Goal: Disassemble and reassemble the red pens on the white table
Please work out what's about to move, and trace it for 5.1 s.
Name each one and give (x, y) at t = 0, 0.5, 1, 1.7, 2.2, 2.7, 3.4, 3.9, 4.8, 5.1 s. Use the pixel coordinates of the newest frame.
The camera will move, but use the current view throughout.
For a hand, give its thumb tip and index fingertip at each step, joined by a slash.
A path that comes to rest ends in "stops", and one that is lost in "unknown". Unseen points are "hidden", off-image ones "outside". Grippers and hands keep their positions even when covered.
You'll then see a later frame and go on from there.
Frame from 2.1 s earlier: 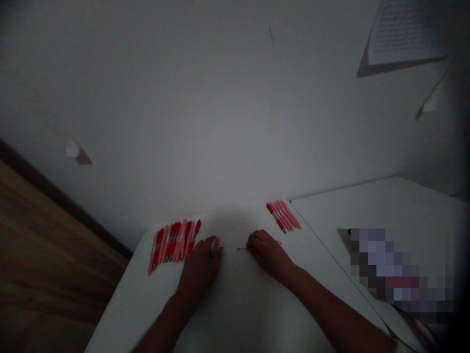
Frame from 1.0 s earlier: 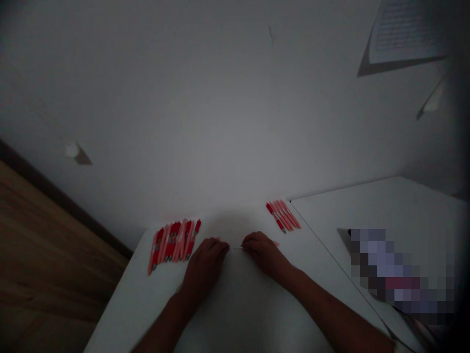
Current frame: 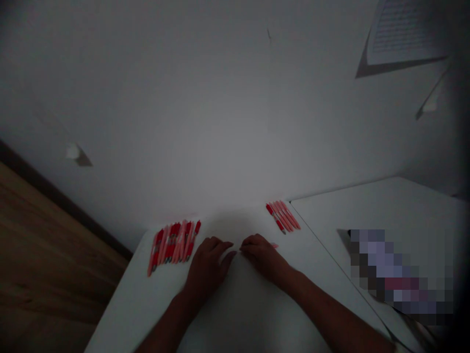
pink pen barrel: (263, 247) (263, 247) (263, 247) (262, 249) hidden hidden (262, 233) hidden hidden (239, 255)
thin pen ink refill: (239, 251) (237, 251) (237, 251) (238, 254) (244, 261) (242, 257) (240, 249) (234, 243) (232, 242) (235, 239)
left hand: (232, 252)/(234, 246) (224, 252)/(224, 253) (225, 247)/(223, 250) (234, 256)/(237, 260) (232, 256)/(236, 258) (235, 259)/(237, 263) (228, 257)/(228, 260) (226, 251)/(225, 254) (222, 245)/(224, 238) (241, 261)/(248, 250)
right hand: (244, 252)/(238, 253) (244, 252)/(238, 254) (243, 252)/(238, 254) (243, 257)/(236, 256) (252, 271)/(242, 249) (250, 256)/(246, 255) (258, 241)/(257, 241) (252, 247)/(251, 245) (246, 249)/(247, 243) (242, 256)/(247, 249)

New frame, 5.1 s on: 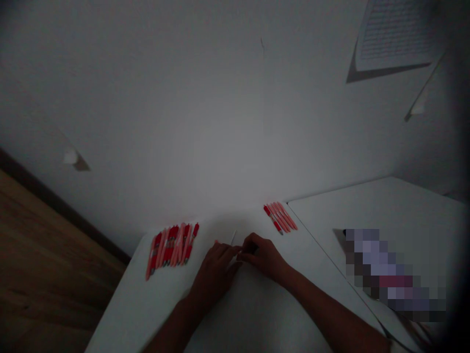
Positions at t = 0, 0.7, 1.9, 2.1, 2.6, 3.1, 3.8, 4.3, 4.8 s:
pink pen barrel: (236, 257) (235, 247) (240, 242) (239, 243) (240, 242) (241, 242) stops
thin pen ink refill: (233, 240) (242, 255) (250, 255) stops
left hand: (239, 262)/(245, 252) (227, 251)/(228, 249) (227, 250)/(225, 246) (228, 249)/(226, 246) (228, 251)/(228, 247) (235, 254)/(237, 252) (238, 255)/(239, 251) (239, 256)/(240, 253) (237, 255)/(239, 256)
right hand: (240, 258)/(245, 251) (245, 240)/(243, 243) (251, 231)/(248, 235) (248, 235)/(244, 240) (248, 236)/(244, 238) (245, 239)/(240, 234) (243, 241)/(240, 241) stops

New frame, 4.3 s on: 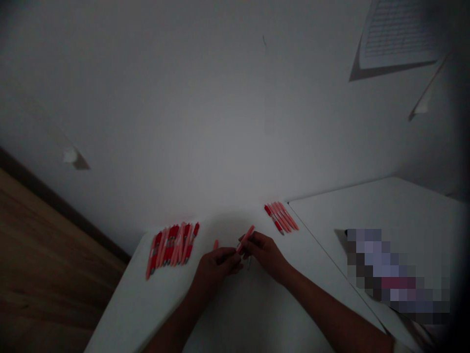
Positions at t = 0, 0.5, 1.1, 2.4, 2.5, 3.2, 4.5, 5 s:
pink pen barrel: (245, 239) (245, 240) (249, 234) hidden hidden hidden hidden (258, 244)
left hand: (240, 257)/(241, 253) (238, 256)/(240, 256) (234, 252)/(234, 256) (235, 254)/(237, 255) (235, 254)/(238, 255) (226, 251)/(228, 250) (225, 249)/(226, 240) (183, 236)/(182, 258)
right hand: (244, 241)/(241, 243) (244, 240)/(241, 244) (249, 238)/(252, 217) (247, 244)/(245, 234) (241, 252)/(238, 242) (246, 246)/(242, 244) (249, 238)/(246, 232) (276, 231)/(276, 242)

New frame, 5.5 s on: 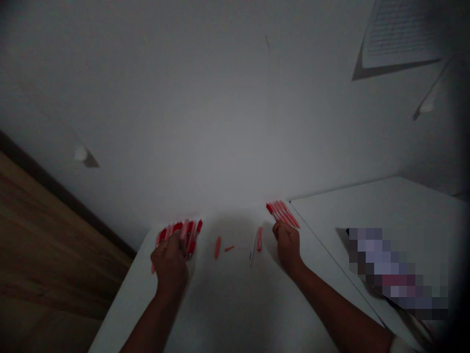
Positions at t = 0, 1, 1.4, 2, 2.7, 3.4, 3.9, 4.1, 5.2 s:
small pink pen plunger: (229, 249) (230, 248) (224, 235) (228, 237) (231, 240) (233, 241) (234, 243) (234, 243) (237, 247)
left hand: (180, 234)/(179, 254) (228, 248)/(228, 252) (220, 240)/(221, 238) (225, 242)/(225, 239) (227, 245)/(227, 242) (228, 246)/(229, 245) (228, 248)/(230, 246) (229, 248)/(231, 247) (235, 252)/(238, 248)
right hand: (278, 227)/(279, 239) (273, 230)/(272, 240) (251, 240)/(247, 234) (246, 247)/(244, 247) (245, 240)/(241, 239) (243, 242)/(241, 242) (244, 242)/(241, 242) (244, 242)/(241, 242) (239, 248)/(239, 248)

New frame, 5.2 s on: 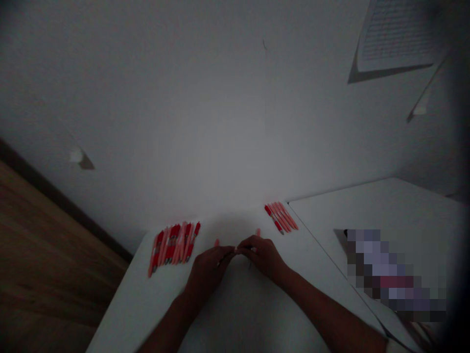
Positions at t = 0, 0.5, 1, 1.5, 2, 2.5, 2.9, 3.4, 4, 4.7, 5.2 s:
pink pen barrel: (258, 240) (258, 240) (259, 238) (262, 235) (250, 238) (248, 244) (252, 233) (249, 234) (244, 238) (243, 241) (236, 244)
small pink pen plunger: (235, 250) (231, 246) (232, 246) (232, 246) (233, 245) (234, 246) (228, 242) (235, 244) hidden hidden hidden
left hand: (233, 255)/(237, 251) (228, 250)/(231, 247) (229, 251)/(231, 248) (229, 251)/(231, 248) (231, 250)/(232, 248) (232, 252)/(234, 249) (227, 246)/(228, 243) (231, 250)/(232, 250) (231, 249)/(234, 246) (229, 245)/(230, 241) (226, 242)/(227, 242)
right hand: (238, 251)/(238, 251) (265, 228)/(263, 223) (262, 236)/(261, 226) (265, 236)/(262, 229) (244, 238)/(246, 239) (237, 246)/(238, 250) (253, 228)/(248, 229) (250, 230)/(245, 232) (244, 237)/(243, 241) (243, 242)/(246, 241) (240, 248)/(243, 246)

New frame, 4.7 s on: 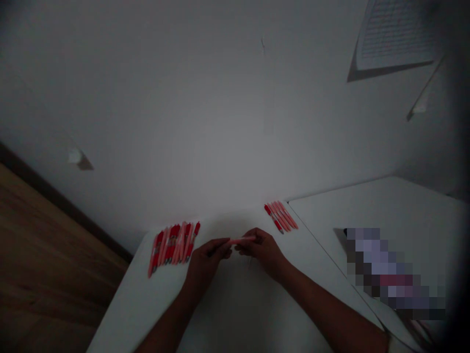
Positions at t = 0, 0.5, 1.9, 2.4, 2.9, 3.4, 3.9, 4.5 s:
pink pen barrel: (242, 240) (236, 243) (260, 225) (260, 225) (255, 228) (255, 227) (246, 236) (245, 238)
thin pen ink refill: hidden hidden (251, 250) (256, 260) (255, 260) (256, 273) (256, 280) (229, 253)
left hand: (229, 245)/(230, 241) (225, 242)/(226, 242) (247, 271)/(255, 264) (249, 272)/(254, 275) (246, 271)/(252, 270) (235, 282)/(246, 275) (235, 290)/(245, 287) (228, 248)/(224, 235)
right hand: (242, 242)/(245, 241) (239, 248)/(242, 245) (259, 223)/(256, 225) (259, 223)/(257, 226) (254, 227)/(252, 230) (254, 228)/(252, 228) (246, 237)/(245, 238) (245, 241)/(244, 244)

